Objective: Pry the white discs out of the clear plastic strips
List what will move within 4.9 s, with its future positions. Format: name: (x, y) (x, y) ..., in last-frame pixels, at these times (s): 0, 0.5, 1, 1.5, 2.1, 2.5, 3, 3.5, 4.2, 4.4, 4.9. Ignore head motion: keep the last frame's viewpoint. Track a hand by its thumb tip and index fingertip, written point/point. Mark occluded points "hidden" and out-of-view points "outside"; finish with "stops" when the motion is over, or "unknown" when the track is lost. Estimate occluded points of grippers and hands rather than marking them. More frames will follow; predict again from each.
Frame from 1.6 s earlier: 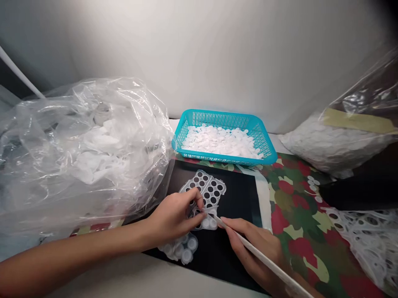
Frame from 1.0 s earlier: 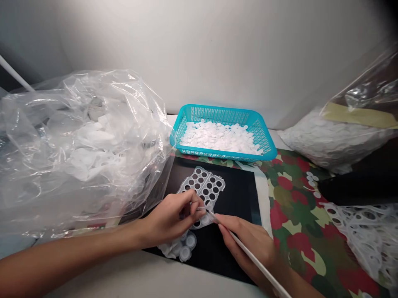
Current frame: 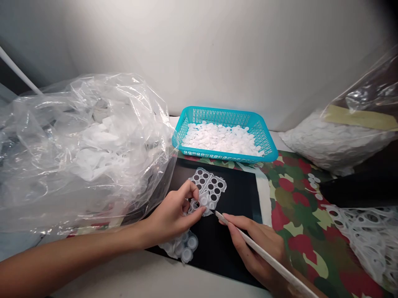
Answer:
white-handled craft knife: (264, 254) (253, 253) (265, 253) (262, 253) (252, 256) (252, 255) (254, 254) (272, 250) (257, 249) (252, 250) (268, 250)
left hand: (203, 208)/(196, 203) (204, 213)/(192, 209) (201, 210)/(194, 205) (200, 213)/(196, 209) (196, 216)/(193, 215) (197, 216)/(191, 216) (202, 214)/(209, 214) (200, 202)/(211, 205) (204, 212)/(215, 206) (204, 214)/(216, 208) (203, 212)/(217, 202)
right hand: (234, 228)/(225, 219) (228, 228)/(218, 217) (237, 229)/(226, 221) (232, 228)/(222, 220) (226, 230)/(215, 220) (227, 231)/(217, 220) (229, 232)/(218, 222) (244, 228)/(235, 220) (232, 230)/(220, 220) (229, 229)/(216, 219) (242, 228)/(233, 219)

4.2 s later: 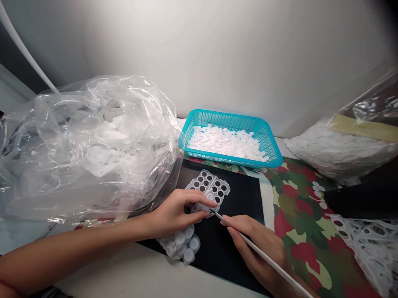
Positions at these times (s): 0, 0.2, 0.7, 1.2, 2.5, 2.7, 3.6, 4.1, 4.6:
white-handled craft knife: (261, 253) (256, 254) (272, 254) (271, 253) (269, 256) (268, 256) (248, 259) (267, 251) (274, 250)
left hand: (208, 214)/(219, 209) (208, 216)/(220, 211) (207, 213)/(222, 204) (207, 215)/(223, 204) (210, 213)/(219, 203) (210, 215)/(221, 203) (205, 222)/(223, 215) (208, 217)/(223, 208) (206, 210)/(221, 196)
right hand: (236, 233)/(224, 222) (232, 232)/(221, 221) (246, 231)/(237, 222) (242, 228)/(232, 218) (241, 233)/(233, 222) (239, 234)/(230, 223) (227, 239)/(217, 231) (247, 232)/(237, 222) (248, 228)/(237, 217)

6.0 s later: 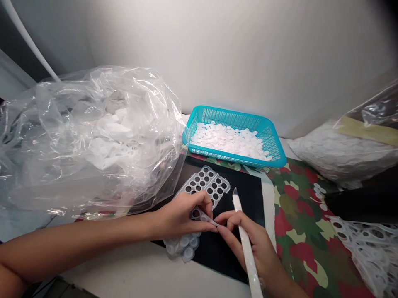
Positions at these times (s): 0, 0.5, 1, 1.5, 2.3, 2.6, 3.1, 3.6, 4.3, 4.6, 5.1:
white-handled craft knife: (246, 247) (254, 243) (283, 244) (270, 256) (264, 258) (288, 247) (245, 229) stops
translucent perforated plastic strip: (200, 212) (201, 212) (200, 211) (199, 211) (199, 211) (199, 211) (196, 212) (192, 212) (187, 211) stops
left hand: (216, 232)/(207, 217) (216, 222)/(219, 226) (214, 223)/(224, 214) (210, 220)/(223, 213) (209, 225)/(230, 223) (211, 217)/(227, 213) (216, 206)/(211, 198) (204, 209)/(197, 200) (193, 212)/(189, 201) (192, 214)/(192, 205) (191, 214)/(192, 208)
right hand: (224, 226)/(229, 235) (226, 220)/(241, 230) (283, 233)/(248, 209) (238, 235)/(232, 230) (230, 235)/(224, 232) (252, 222)/(248, 215) (251, 209)/(239, 201) (201, 213)/(203, 216) (193, 211)/(193, 216) (197, 218)/(195, 220) (198, 217)/(193, 222)

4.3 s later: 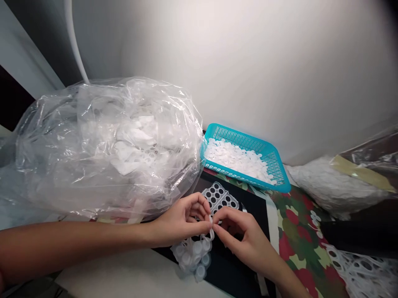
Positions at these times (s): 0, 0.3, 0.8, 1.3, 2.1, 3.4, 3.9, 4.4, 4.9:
left hand: (215, 227)/(209, 216) (213, 230)/(212, 220) (210, 229)/(212, 223) (209, 223)/(207, 217) (210, 223)/(205, 218) (215, 236)/(210, 229) (210, 231)/(205, 240) (208, 223)/(203, 231) (210, 214)/(203, 226)
right hand: (213, 226)/(211, 232) (217, 233)/(213, 236) (217, 232)/(212, 237) (243, 214)/(242, 219) (221, 228)/(219, 235) (223, 228)/(218, 228) (219, 236)/(215, 240) (238, 216)/(238, 219) (224, 232)/(221, 235)

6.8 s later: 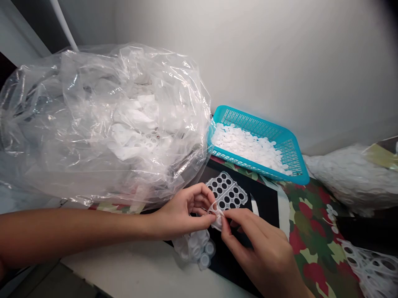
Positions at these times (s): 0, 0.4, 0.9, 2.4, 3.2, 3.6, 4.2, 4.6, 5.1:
small bunch of white discs: hidden hidden hidden (238, 213) (235, 206) (218, 214) (216, 216) (219, 217) (221, 217)
left hand: (218, 220)/(214, 207) (219, 218)/(211, 207) (218, 220)/(212, 213) (217, 227)/(209, 214) (212, 224)/(206, 210) (218, 225)/(207, 213) (217, 223)/(204, 212) (215, 223)/(205, 215) (214, 226)/(204, 220)
right hand: (229, 224)/(224, 222) (229, 225)/(226, 228) (222, 218)/(221, 222) (237, 211)/(239, 215) (237, 206)/(239, 210) (220, 219)/(218, 225) (217, 223)/(218, 224) (218, 224)/(218, 222) (220, 223)/(223, 222)

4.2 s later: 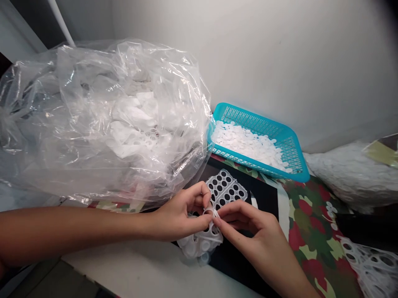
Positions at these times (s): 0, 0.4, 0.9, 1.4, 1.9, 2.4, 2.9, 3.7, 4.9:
translucent perforated plastic strip: (212, 217) (213, 217) (215, 218) (212, 217) (209, 217) (217, 213) (225, 215) (228, 216) (230, 207)
small bunch of white discs: (216, 214) (219, 214) (221, 215) (264, 185) hidden hidden hidden hidden hidden
left hand: (217, 220)/(204, 209) (215, 220)/(205, 213) (214, 224)/(204, 217) (209, 217)/(197, 208) (209, 210)/(195, 206) (211, 201)/(212, 198) (206, 215)/(215, 208) (225, 226)/(222, 233) (216, 194)/(224, 206)
right hand: (217, 220)/(218, 221) (218, 221)/(218, 219) (220, 220)/(223, 219) (263, 187)/(268, 187) (263, 161)/(260, 156) (243, 192)/(247, 196) (267, 199)/(276, 196) (234, 212)/(234, 222) (256, 198)/(256, 213)

